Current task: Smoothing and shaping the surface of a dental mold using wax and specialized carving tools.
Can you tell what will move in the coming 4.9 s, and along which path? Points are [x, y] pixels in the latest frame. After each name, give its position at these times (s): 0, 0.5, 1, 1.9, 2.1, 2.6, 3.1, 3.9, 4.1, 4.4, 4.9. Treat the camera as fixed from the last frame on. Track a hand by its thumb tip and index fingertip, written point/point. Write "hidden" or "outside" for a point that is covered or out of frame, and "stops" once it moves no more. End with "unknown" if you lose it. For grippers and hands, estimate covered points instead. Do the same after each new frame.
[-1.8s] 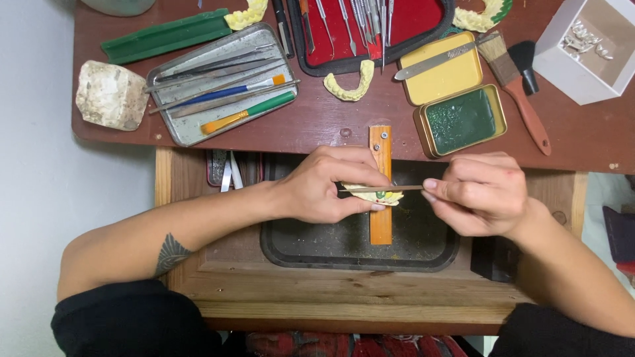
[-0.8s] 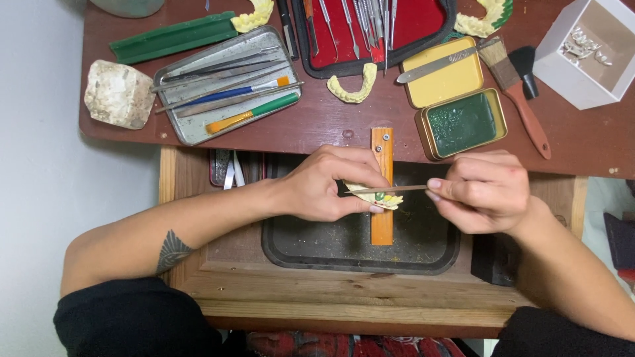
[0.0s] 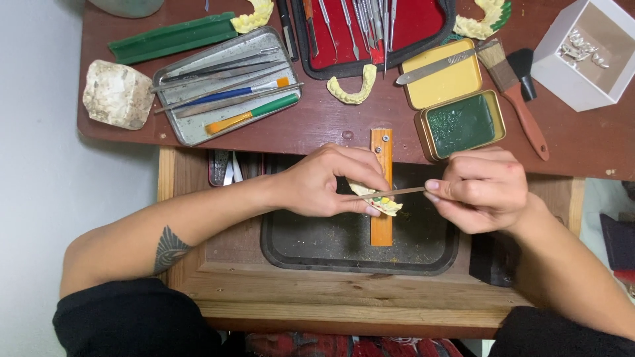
thin brown needle file: [421, 188] [424, 189] [427, 186] [429, 185] [428, 186] [425, 187] [422, 188] [436, 187] [429, 190] [431, 190] [432, 183]
left hand: [380, 219]/[392, 199] [376, 221]/[392, 204] [367, 223]/[387, 210] [364, 226]/[384, 215] [363, 226]/[382, 215] [365, 225]/[384, 214] [372, 224]/[390, 211] [368, 226]/[390, 211] [368, 227]/[389, 210] [372, 226]/[391, 206] [387, 211]/[400, 191]
right hand: [425, 191]/[437, 193] [428, 189]/[436, 189] [433, 189]/[434, 183] [438, 188]/[437, 182] [437, 186]/[436, 183] [433, 187]/[431, 182] [429, 188]/[428, 184] [444, 188]/[444, 183] [438, 191]/[439, 185] [440, 192]/[441, 187] [441, 183]/[442, 180]

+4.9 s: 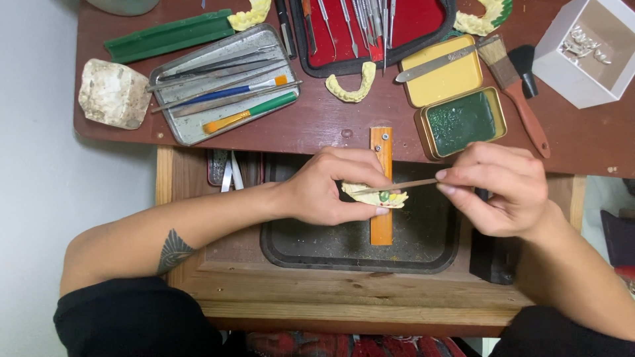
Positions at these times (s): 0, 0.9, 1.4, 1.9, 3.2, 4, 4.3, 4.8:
pale yellow partial dental cast: [374, 196] [370, 192] [372, 193] [374, 197] [364, 186] [381, 196] [376, 187] [350, 134]
small green wax tooth cap: [384, 196] [384, 191] [384, 193] [383, 198] [381, 182] [394, 195] [400, 180] [443, 186]
thin brown needle file: [432, 181] [426, 181] [426, 180] [425, 183] [470, 164] [497, 217] [507, 208] outside
left hand: [386, 210]/[399, 190] [381, 193]/[396, 182] [383, 196]/[397, 182] [383, 204]/[397, 187] [387, 195]/[383, 176] [397, 200]/[400, 189] [395, 185]/[394, 174] [355, 135]/[350, 142]
right hand: [441, 182]/[442, 179] [434, 181]/[436, 177] [435, 180]/[436, 176] [435, 183]/[434, 179] [475, 165]/[481, 160] [402, 214]/[471, 209] [399, 188]/[473, 202] [450, 200]/[552, 196]

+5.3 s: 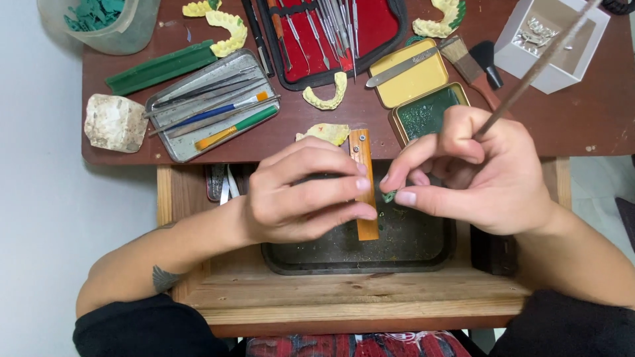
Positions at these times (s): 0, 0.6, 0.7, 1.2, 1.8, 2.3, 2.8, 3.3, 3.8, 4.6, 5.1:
small green wax tooth cap: [389, 196] [361, 201] [360, 200] [344, 185] [348, 181] [336, 185] [338, 188] [330, 186] [329, 187] stops
thin brown needle file: [521, 89] [476, 82] [479, 86] [517, 55] [433, 69] [421, 86] [400, 81] stops
flat-handled steel scalpel: [412, 61] [412, 61] [412, 61] [412, 61] [412, 61] [413, 66] [498, 133] [420, 211] [411, 222] [411, 230] [410, 230]
left hand: [376, 212]/[363, 185] [350, 209]/[355, 203] [348, 211]/[353, 203] [345, 197]/[341, 190] [352, 193]/[342, 180] [341, 201]/[324, 186] [343, 206]/[328, 191] [334, 201]/[321, 183] [334, 204]/[319, 187] [337, 208]/[321, 188] [337, 209]/[322, 189]
right hand: [402, 194]/[473, 163] [381, 198]/[435, 163] [380, 200]/[436, 163] [491, 108]/[491, 123] [447, 74]/[443, 61] [429, 69]/[424, 56] [503, 140]/[521, 121] [380, 212]/[394, 198] [375, 216]/[386, 212] [377, 223]/[377, 218] [373, 224]/[376, 223]

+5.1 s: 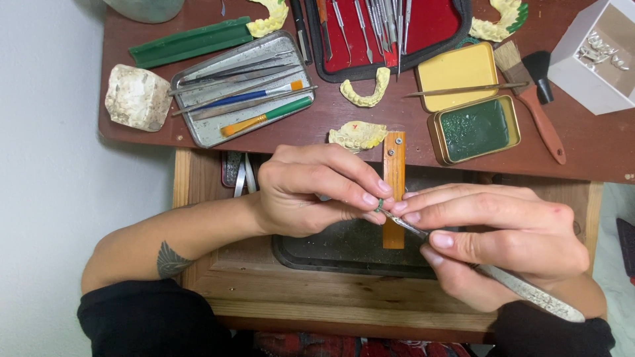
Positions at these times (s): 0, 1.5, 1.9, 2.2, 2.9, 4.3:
flat-handled steel scalpel: [472, 261] [477, 255] [464, 267] [444, 263] [464, 273] [466, 276]
right hand: [423, 245]/[429, 246] [430, 244]/[440, 238] [436, 258]/[435, 241] [416, 254]/[421, 245] [427, 256]/[422, 247] [426, 253]/[426, 252]

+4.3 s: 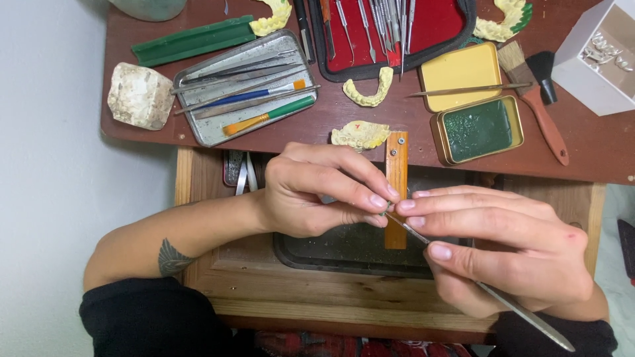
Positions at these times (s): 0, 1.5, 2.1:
flat-handled steel scalpel: [470, 277] [478, 278] [486, 271]
right hand: [430, 253]/[429, 252] [429, 250]/[428, 227] [437, 256]/[437, 249]

